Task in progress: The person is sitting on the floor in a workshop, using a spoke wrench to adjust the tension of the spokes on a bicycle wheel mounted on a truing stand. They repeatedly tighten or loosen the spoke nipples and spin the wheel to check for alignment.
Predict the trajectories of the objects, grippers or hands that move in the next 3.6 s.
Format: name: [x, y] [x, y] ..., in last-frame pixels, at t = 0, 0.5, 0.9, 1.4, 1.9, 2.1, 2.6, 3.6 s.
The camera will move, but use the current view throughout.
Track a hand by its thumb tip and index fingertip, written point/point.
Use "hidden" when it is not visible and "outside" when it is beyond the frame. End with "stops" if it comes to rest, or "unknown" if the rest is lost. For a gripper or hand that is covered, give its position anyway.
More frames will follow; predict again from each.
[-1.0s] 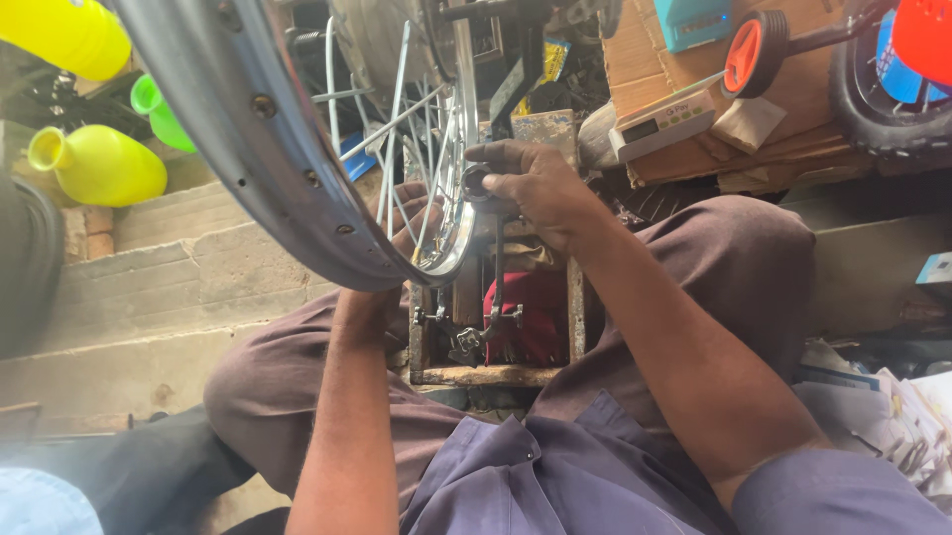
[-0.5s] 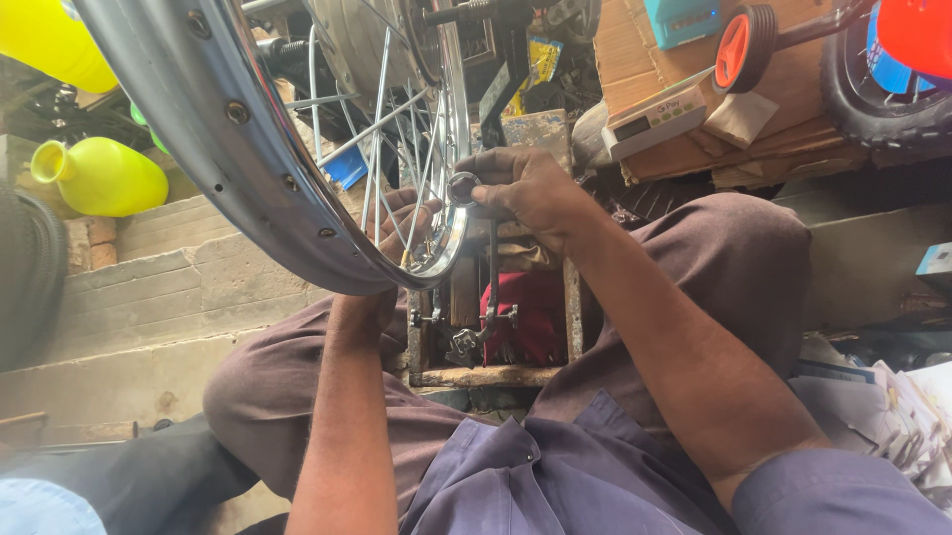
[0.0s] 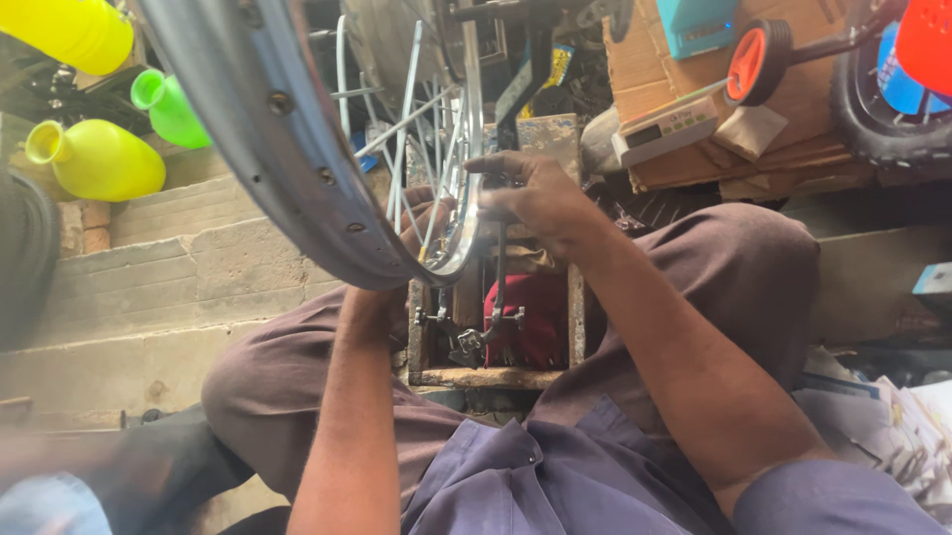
chrome spoked wheel: [330, 101] [361, 109] [364, 120] [360, 119] [371, 112] [388, 120] [443, 119] [421, 130]
small round metal spoke wrench: [491, 181] [486, 191] [476, 188] [477, 194] [485, 184] [485, 178] [489, 189] [498, 212]
left hand: [441, 208]/[440, 193] [432, 222]/[441, 200] [434, 228]/[442, 208] [436, 227]/[441, 210] [442, 230]/[440, 211] [434, 235]/[435, 212] [443, 232]/[419, 186] [439, 228]/[432, 199]

